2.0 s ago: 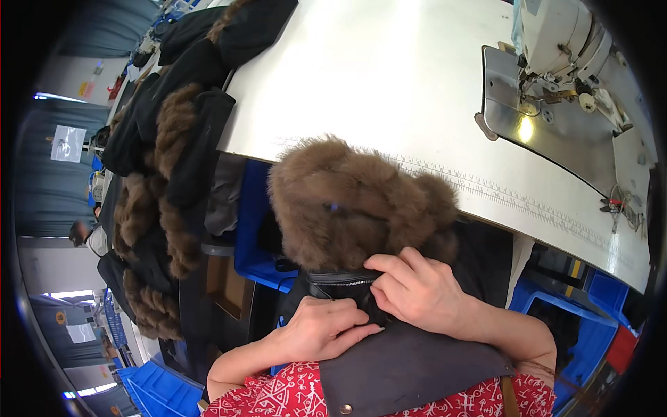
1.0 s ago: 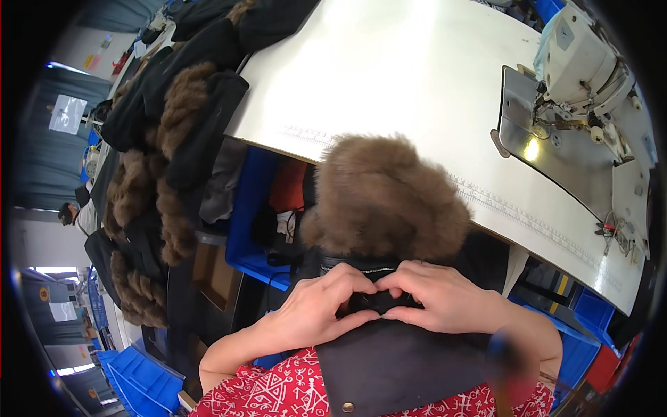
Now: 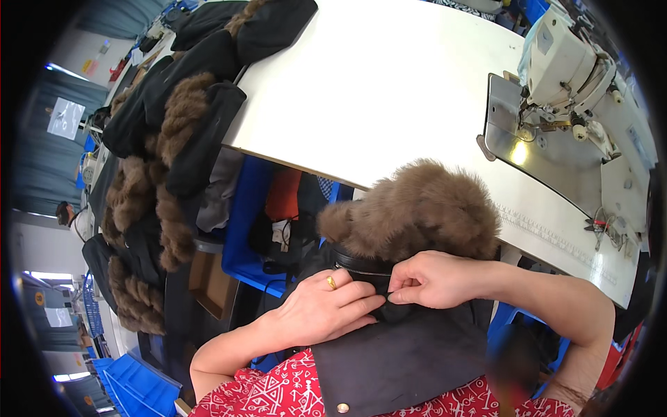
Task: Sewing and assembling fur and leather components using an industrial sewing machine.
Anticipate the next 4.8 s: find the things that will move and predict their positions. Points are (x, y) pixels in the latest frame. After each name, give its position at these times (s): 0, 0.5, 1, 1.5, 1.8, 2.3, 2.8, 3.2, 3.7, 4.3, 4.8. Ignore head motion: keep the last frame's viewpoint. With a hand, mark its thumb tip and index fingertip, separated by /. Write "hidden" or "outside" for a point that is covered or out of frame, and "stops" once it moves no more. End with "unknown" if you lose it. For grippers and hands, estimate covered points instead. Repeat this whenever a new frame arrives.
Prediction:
black bag with brown fur handles: (394, 245) (397, 249) (398, 245) (403, 243) (402, 240) (401, 239) (404, 238) (401, 237) (404, 234) (402, 240) (401, 234)
left hand: (370, 320)/(383, 295) (367, 323)/(379, 307) (375, 331)/(378, 313) (380, 329)/(387, 317) (381, 320)/(379, 306) (388, 311)/(401, 290) (383, 316)/(380, 304) (383, 307)/(386, 287) (377, 294)/(380, 289) (388, 314)/(391, 300) (383, 317)/(383, 309)
right hand: (399, 306)/(398, 301) (400, 309)/(400, 306) (420, 328)/(423, 323) (408, 315)/(432, 319) (420, 280)/(439, 290) (415, 326)/(419, 307) (411, 309)/(415, 297) (405, 309)/(412, 293) (409, 312)/(404, 302) (415, 325)/(398, 321) (411, 306)/(385, 291)

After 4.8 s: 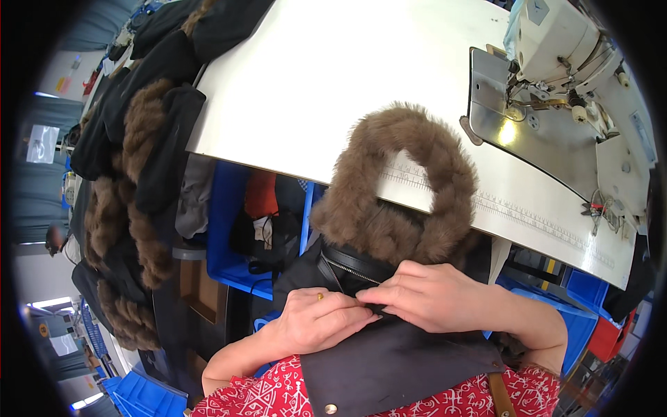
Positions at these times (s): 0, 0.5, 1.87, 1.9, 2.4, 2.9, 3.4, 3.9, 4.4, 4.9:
black bag with brown fur handles: (381, 231) (388, 231) (388, 230) (387, 230) (395, 226) (386, 237) (385, 247) (386, 237) (393, 232) (390, 230)
left hand: (369, 320)/(367, 313) (380, 317)/(371, 308) (369, 296)/(369, 289) (371, 297)/(370, 289) (377, 300)/(384, 288) (361, 312)/(373, 268) (344, 321)/(350, 300) (372, 315)/(390, 289) (374, 308)/(366, 296) (366, 302)/(364, 299)
right hand: (397, 309)/(368, 295) (402, 307)/(395, 301) (402, 292)/(394, 282) (401, 293)/(395, 282) (397, 312)/(402, 290) (397, 273)/(398, 284) (398, 304)/(404, 299) (395, 321)/(395, 307) (406, 308)/(407, 295) (403, 300)/(406, 293)

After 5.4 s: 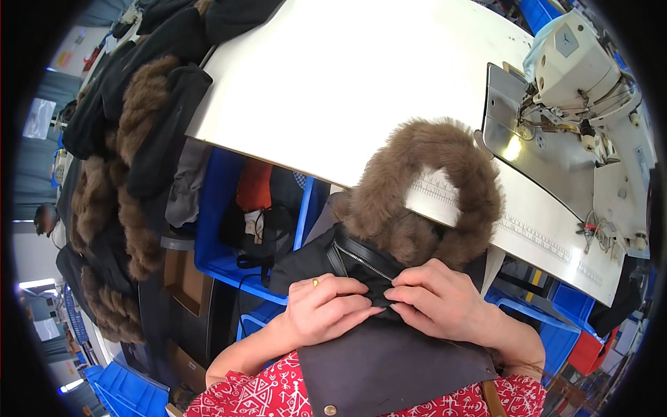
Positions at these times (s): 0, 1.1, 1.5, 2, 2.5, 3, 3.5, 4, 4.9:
left hand: (370, 304)/(366, 299) (363, 299)/(370, 263) (370, 305)/(386, 281) (363, 313)/(381, 302) (373, 296)/(395, 271) (367, 311)/(371, 288) (383, 310)/(382, 289) (380, 303)/(385, 286) (380, 300)/(378, 289)
right hand: (399, 305)/(395, 293) (403, 305)/(392, 279) (401, 310)/(399, 289) (402, 311)/(398, 289) (400, 311)/(400, 292) (403, 309)/(399, 290) (404, 299)/(401, 290) (409, 302)/(407, 289) (404, 304)/(408, 290)

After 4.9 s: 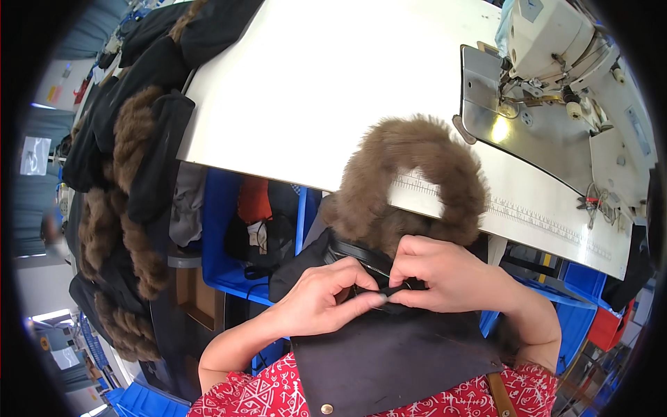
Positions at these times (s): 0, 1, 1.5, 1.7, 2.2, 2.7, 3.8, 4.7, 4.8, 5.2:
black bag with brown fur handles: (384, 225) (370, 227) (365, 225) (363, 221) (362, 221) (366, 227) (365, 224) (369, 224) (367, 225) (362, 222)
left hand: (376, 298)/(374, 287) (341, 291)/(346, 286) (362, 301)/(358, 289) (367, 294)/(356, 286) (363, 296)/(368, 292) (364, 294)/(365, 289) (357, 292)/(360, 291) (353, 282)/(353, 275) (346, 281)/(351, 273) (343, 282)/(353, 267)
right hand: (401, 300)/(403, 286) (387, 300)/(372, 278) (378, 283)/(389, 276) (379, 276)/(389, 273) (382, 283)/(387, 280) (384, 278)/(391, 274) (394, 279)/(388, 264) (386, 274)/(367, 243) (393, 275)/(365, 237) (383, 277)/(362, 236)

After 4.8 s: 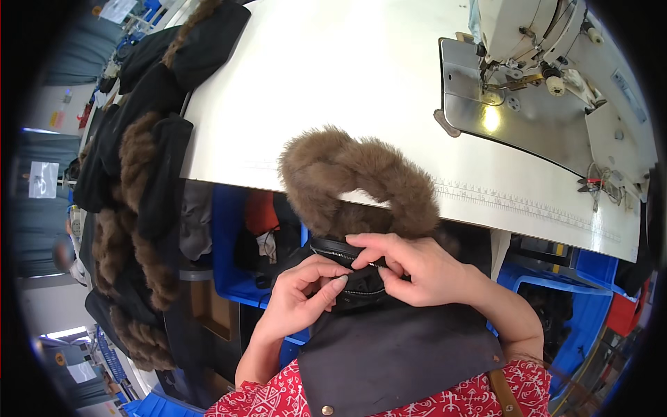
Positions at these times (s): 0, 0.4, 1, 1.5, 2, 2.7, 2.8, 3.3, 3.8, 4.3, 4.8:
black bag with brown fur handles: (360, 227) (354, 224) (357, 223) (363, 227) (370, 229) (371, 228) (365, 226) (365, 226) (359, 223) (143, 107) (360, 64)
left hand: (343, 283)/(349, 275) (340, 285)/(350, 269) (343, 282)/(348, 266) (361, 304)/(358, 312) (367, 299)/(362, 284) (370, 298)/(363, 290) (364, 296)/(354, 292) (350, 290)/(349, 280) (352, 289)/(356, 278) (199, 186)/(200, 165) (422, 140)/(425, 124)
right hand: (388, 274)/(355, 238) (378, 277)/(353, 238) (377, 284)/(353, 257) (386, 286)/(372, 275) (391, 263)/(388, 261) (388, 270)/(378, 267) (382, 272)/(374, 266) (386, 288)/(368, 268) (380, 283)/(356, 265) (228, 156)/(220, 146) (446, 141)/(439, 124)

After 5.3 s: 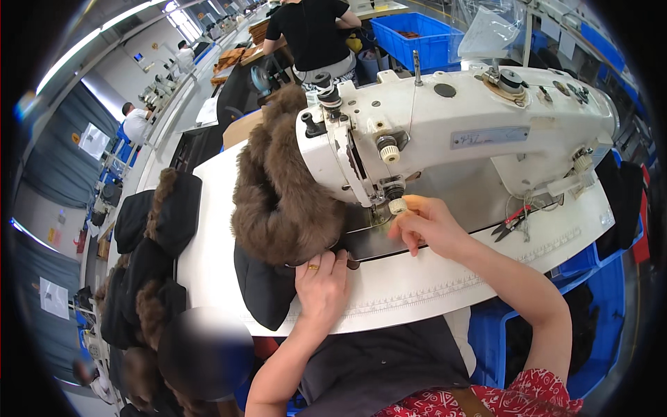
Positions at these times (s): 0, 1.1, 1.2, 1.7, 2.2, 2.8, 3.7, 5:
black bag with brown fur handles: (281, 227) (272, 208) (269, 206) (284, 210) (291, 223) (274, 266) (285, 251) (275, 258)
left hand: (345, 265)/(344, 253) (353, 266)/(352, 247) (353, 258)/(354, 240) (347, 248)/(351, 237) (361, 282)/(362, 270) (349, 251)/(338, 214) (350, 212)/(359, 188) (367, 244)/(350, 245)
right hand: (401, 220)/(390, 209) (264, 235)/(283, 203) (272, 231)/(283, 195) (391, 252)/(376, 232) (373, 253)/(361, 245) (390, 269)/(378, 264) (404, 247)/(405, 243) (399, 246)/(395, 238)

